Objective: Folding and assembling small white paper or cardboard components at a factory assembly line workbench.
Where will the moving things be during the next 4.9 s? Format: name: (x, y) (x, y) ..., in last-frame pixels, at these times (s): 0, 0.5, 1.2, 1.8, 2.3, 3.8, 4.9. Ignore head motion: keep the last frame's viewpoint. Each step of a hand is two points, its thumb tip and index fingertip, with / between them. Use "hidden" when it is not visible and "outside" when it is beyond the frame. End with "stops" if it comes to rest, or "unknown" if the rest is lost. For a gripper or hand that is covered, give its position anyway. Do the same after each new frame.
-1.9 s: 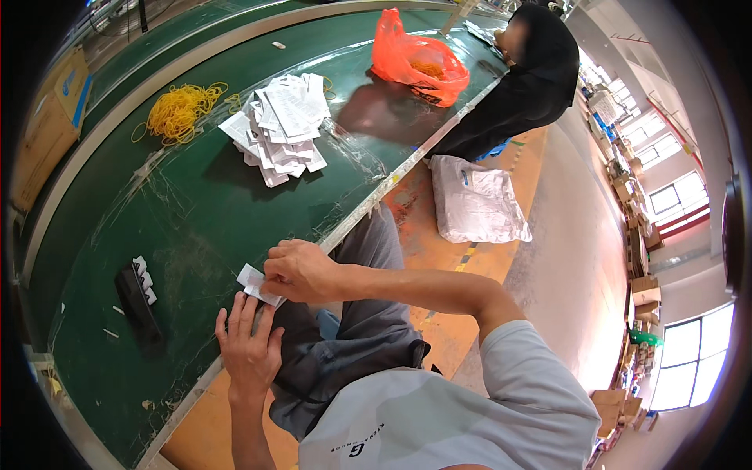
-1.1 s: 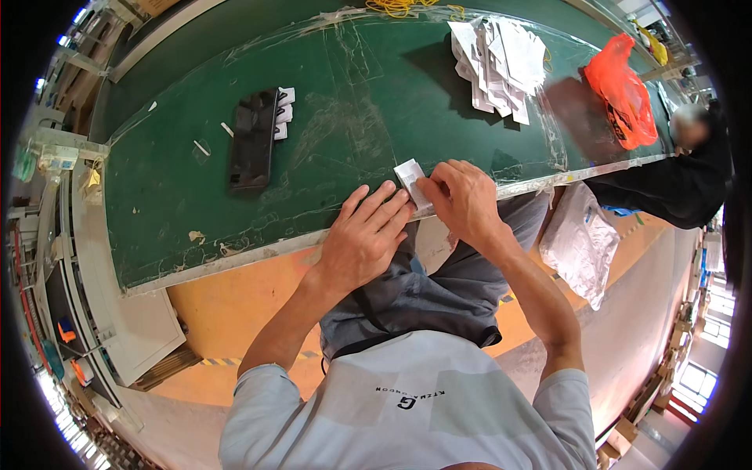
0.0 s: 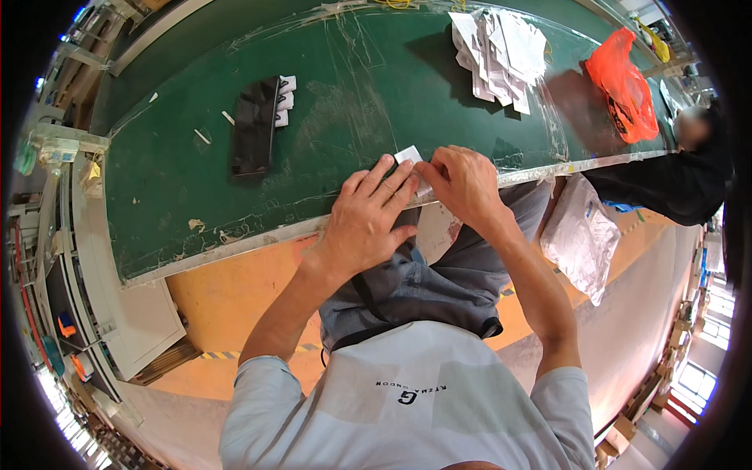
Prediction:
small folded white paper: (411, 164) (412, 166) (417, 170) (412, 163) (415, 167) (416, 173) (424, 156)
left hand: (409, 232)/(417, 180) (396, 231)/(422, 184) (388, 219)/(417, 178) (383, 213)/(410, 181) (384, 214)/(416, 183) (381, 216)/(415, 189) (411, 183)/(425, 166)
right hand: (423, 167)/(441, 173) (428, 174)/(444, 182) (433, 209)/(425, 197) (426, 209)/(417, 200) (447, 214)/(423, 190) (436, 199)/(437, 187) (435, 179)/(438, 164)

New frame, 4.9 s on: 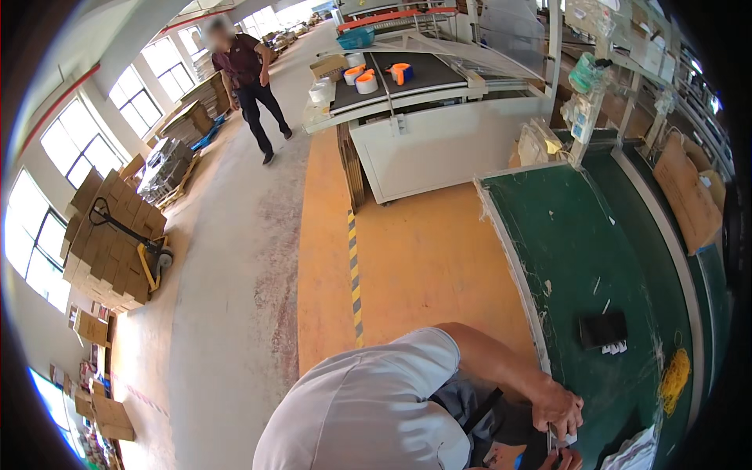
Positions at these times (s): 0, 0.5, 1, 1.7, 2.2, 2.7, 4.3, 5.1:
small folded white paper: (566, 438) (567, 438) (566, 434) (563, 437) (558, 435) (557, 436) (550, 449) (556, 438)
left hand: (543, 434)/(555, 440) (543, 434)/(557, 439) (543, 432)/(557, 437) (537, 429)/(552, 437) (533, 423)/(552, 434) (532, 424)/(551, 433) (527, 438)/(546, 447) (532, 424)/(552, 436)
right hand: (557, 449)/(563, 448) (557, 449)/(565, 445) (555, 449)/(564, 445) (553, 451)/(561, 445) (544, 450)/(554, 450) (543, 451)/(553, 450) (537, 461)/(546, 463) (542, 451)/(551, 452)

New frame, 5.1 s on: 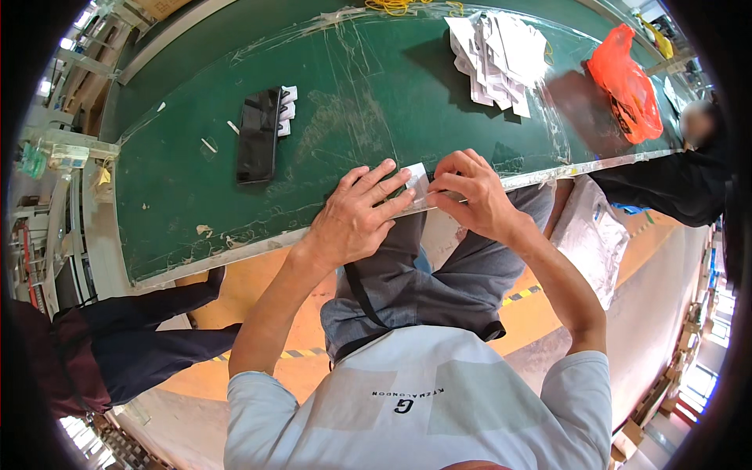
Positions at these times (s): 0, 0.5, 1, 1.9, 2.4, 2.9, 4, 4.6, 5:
small folded white paper: (416, 183) (414, 178) (416, 178) (418, 178) (415, 176) (413, 175) (413, 170) (410, 155) (414, 141)
left hand: (387, 221)/(411, 194) (386, 222)/(405, 184) (387, 222)/(410, 184) (413, 203)/(412, 181) (408, 195)/(408, 181) (411, 193)/(408, 180) (403, 174)/(403, 164) (400, 157)/(397, 150) (403, 143)/(399, 145)
right hand: (432, 204)/(436, 191) (425, 189)/(440, 187) (428, 188)/(442, 185) (441, 198)/(433, 177) (433, 194)/(431, 178) (432, 185)/(430, 178) (425, 173)/(428, 161) (423, 154)/(419, 150) (416, 149)/(414, 138)

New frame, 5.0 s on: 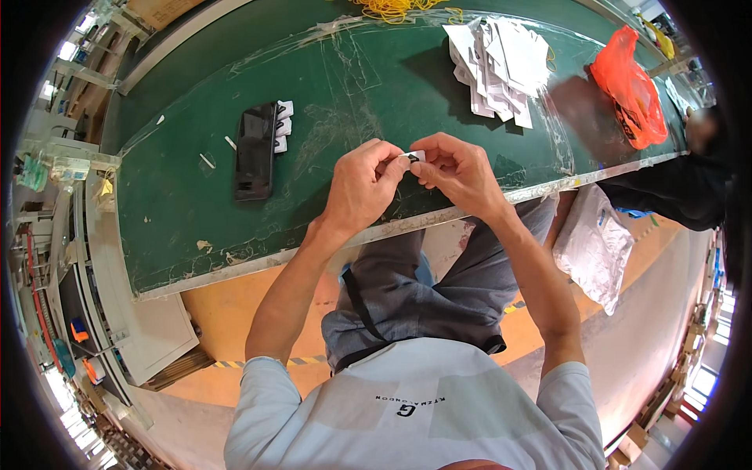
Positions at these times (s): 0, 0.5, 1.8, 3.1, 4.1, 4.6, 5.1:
small folded white paper: (415, 156) (411, 154) (394, 169) (442, 148) (421, 160) (429, 165) (435, 153)
left hand: (403, 159)/(399, 161) (406, 157)/(401, 158) (390, 161)/(385, 169) (434, 158)/(421, 162) (405, 152)/(404, 163) (424, 159)/(418, 160) (431, 153)/(423, 154)
right hand: (416, 165)/(414, 153) (415, 160)/(408, 150) (397, 166)/(393, 162) (445, 146)/(442, 149) (430, 159)/(425, 160) (431, 167)/(431, 168) (439, 150)/(437, 153)

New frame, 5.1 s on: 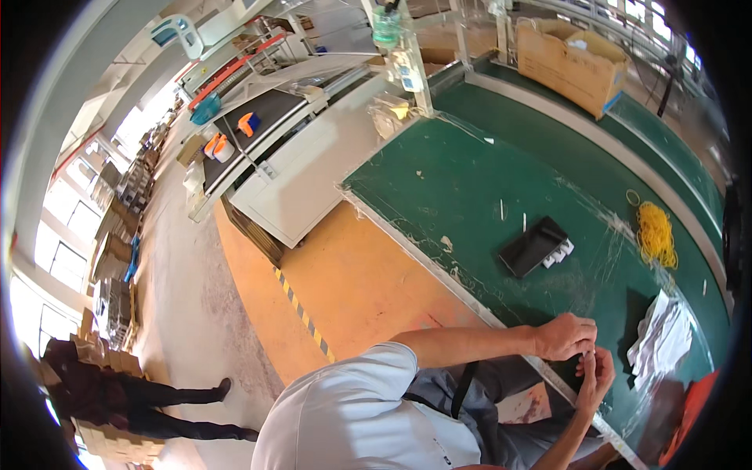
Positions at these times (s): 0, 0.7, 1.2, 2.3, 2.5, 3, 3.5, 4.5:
small folded white paper: (589, 351) (595, 351) (587, 346) (574, 350) (574, 363) (554, 359) (544, 334) (546, 259)
left hand: (589, 350)/(585, 346) (596, 343)/(591, 338) (597, 333)/(590, 332) (589, 331)/(583, 327) (590, 343)/(586, 339) (560, 343)/(556, 344) (535, 321)/(531, 320) (509, 279)/(515, 255)
right hand: (591, 352)/(587, 353) (596, 342)/(593, 342) (603, 331)/(598, 335) (600, 330)/(594, 339) (603, 342)/(595, 350) (570, 349)/(566, 349) (552, 331)/(546, 338) (548, 259)/(545, 273)

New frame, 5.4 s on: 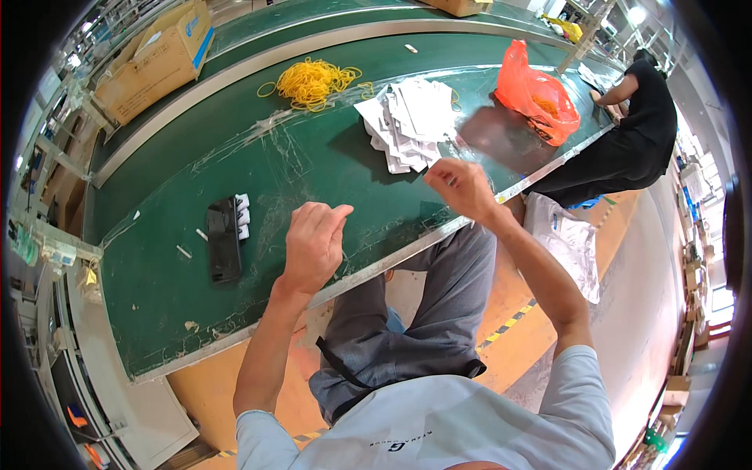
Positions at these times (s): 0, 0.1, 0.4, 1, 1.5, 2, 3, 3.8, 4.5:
white paper strip: hidden hidden (422, 106) (418, 105) (428, 116) (347, 189) (348, 177) (359, 188) (322, 241)
left hand: (340, 220)/(344, 208) (350, 208)/(354, 198) (344, 206)/(342, 195) (351, 206)/(351, 200) (346, 204)/(345, 196) (328, 182)/(334, 177) (344, 183)/(345, 187) (355, 182)/(354, 184) (301, 221)/(301, 226)
right hand: (426, 180)/(428, 178) (439, 149)/(442, 146) (411, 130)/(428, 120) (409, 133)/(424, 121) (438, 139)/(438, 141) (368, 206)/(365, 213) (358, 199)/(359, 180) (357, 188)/(356, 188) (313, 228)/(315, 232)

